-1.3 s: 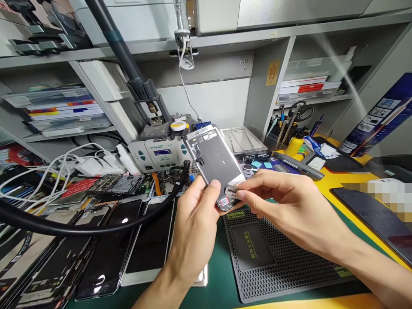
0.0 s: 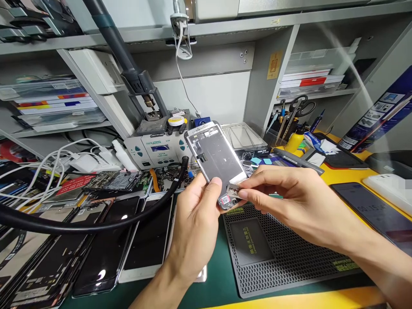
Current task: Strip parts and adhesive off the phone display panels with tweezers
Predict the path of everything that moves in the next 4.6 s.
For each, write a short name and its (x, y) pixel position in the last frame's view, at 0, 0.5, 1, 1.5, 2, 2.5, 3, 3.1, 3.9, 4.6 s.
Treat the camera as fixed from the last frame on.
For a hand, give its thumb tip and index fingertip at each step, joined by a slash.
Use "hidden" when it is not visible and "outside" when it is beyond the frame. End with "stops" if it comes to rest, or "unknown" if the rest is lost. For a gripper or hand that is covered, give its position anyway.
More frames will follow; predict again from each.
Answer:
white-framed phone display panel: (215, 162) (216, 162) (217, 163) (216, 163) (216, 162) (217, 163) (219, 163) (219, 163) (196, 157) (187, 167)
small metal razor blade: (233, 191) (232, 192) (235, 194) (234, 195) (234, 193) (236, 194) (238, 195) (238, 195) (241, 177) (237, 179)
small pink and white sticker: (225, 200) (225, 200) (227, 201) (226, 201) (226, 201) (228, 202) (229, 202) (230, 201) (225, 186) (229, 187)
left hand: (222, 177)/(227, 171) (222, 178)/(229, 181) (221, 177)/(229, 188) (223, 177)/(230, 177) (222, 177)/(230, 174) (225, 178)/(230, 174) (226, 177)/(233, 174) (226, 177)/(234, 171) (214, 169)/(211, 161) (216, 174)/(225, 176)
right hand: (242, 192)/(236, 196) (240, 193)/(234, 196) (242, 194)/(236, 200) (242, 196)/(233, 199) (243, 194)/(237, 199) (245, 195)/(240, 202) (246, 198)/(240, 203) (246, 198)/(241, 203) (245, 182)/(245, 185) (242, 187)/(244, 190)

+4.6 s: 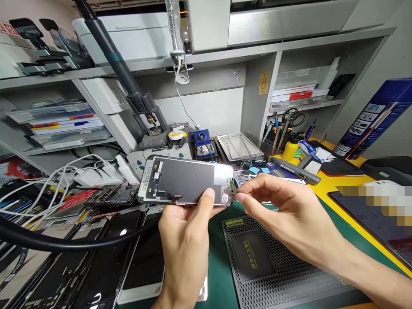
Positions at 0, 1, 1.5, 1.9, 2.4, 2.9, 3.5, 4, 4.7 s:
white-framed phone display panel: (185, 182) (206, 181) (207, 182) (207, 182) (208, 182) stops
small metal razor blade: (232, 191) (237, 204) (236, 204) (237, 205) (234, 204) (234, 204) (232, 204) stops
small pink and white sticker: (225, 199) (230, 217) (230, 218) stops
left hand: (213, 188)/(222, 189) (224, 191)/(227, 193) (225, 191)/(225, 195) (227, 192)/(225, 196) (220, 190)/(223, 193) unknown
right hand: (238, 199)/(240, 202) (239, 204)/(245, 216) (237, 203)/(242, 215) (237, 203)/(245, 217) (234, 206)/(248, 221) (234, 206)/(246, 221) (233, 207)/(242, 222) (233, 207)/(242, 223) (237, 209)/(241, 221)

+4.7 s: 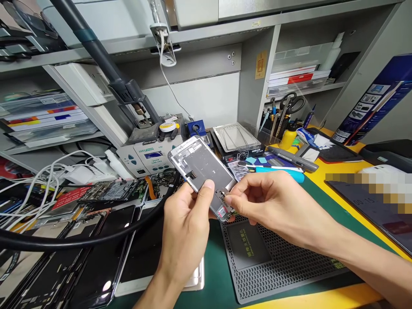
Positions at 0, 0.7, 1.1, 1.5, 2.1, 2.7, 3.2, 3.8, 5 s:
left hand: (213, 183)/(215, 193) (213, 182)/(217, 193) (215, 183)/(217, 196) (214, 183)/(216, 196) (213, 183)/(210, 204) (213, 182)/(209, 204) (218, 184)/(214, 205) (222, 185)/(224, 196) (220, 184)/(217, 202)
right hand: (230, 201)/(235, 212) (231, 205)/(237, 215) (229, 203)/(235, 217) (228, 202)/(233, 216) (227, 205)/(231, 217) (231, 205)/(233, 217) (232, 207)/(235, 217) (234, 212)/(242, 223) (229, 217)/(238, 220)

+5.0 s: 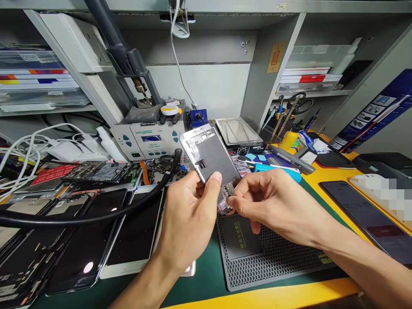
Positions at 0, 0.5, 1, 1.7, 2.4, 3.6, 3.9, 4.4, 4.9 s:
right hand: (229, 208)/(239, 211) (229, 207)/(237, 212) (228, 204)/(235, 214) (238, 207)/(242, 216) (238, 208)/(249, 216) (232, 206)/(247, 214) (229, 206)/(244, 214) (232, 207)/(243, 213) (233, 209)/(243, 215)

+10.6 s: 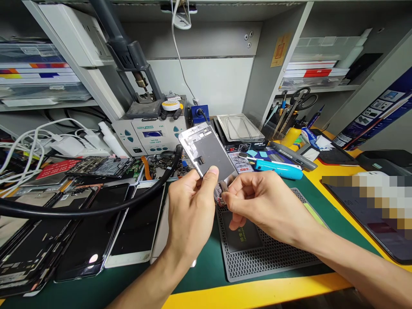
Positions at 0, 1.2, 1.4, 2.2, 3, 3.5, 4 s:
small metal razor blade: (223, 187) (222, 188) (223, 188) (223, 196) (225, 195) (230, 185) (233, 195)
small pink and white sticker: (218, 196) (219, 197) (218, 196) (215, 263) stops
left hand: (219, 170)/(216, 192) (220, 170)/(217, 191) (221, 170)/(216, 192) (224, 169)/(221, 189) (227, 172)/(222, 190) (220, 169)/(221, 181) (212, 162)/(217, 164)
right hand: (230, 202)/(237, 210) (229, 204)/(237, 211) (228, 204)/(235, 212) (233, 204)/(241, 207) (231, 204)/(237, 212) (226, 193)/(236, 198) (236, 209)/(239, 209)

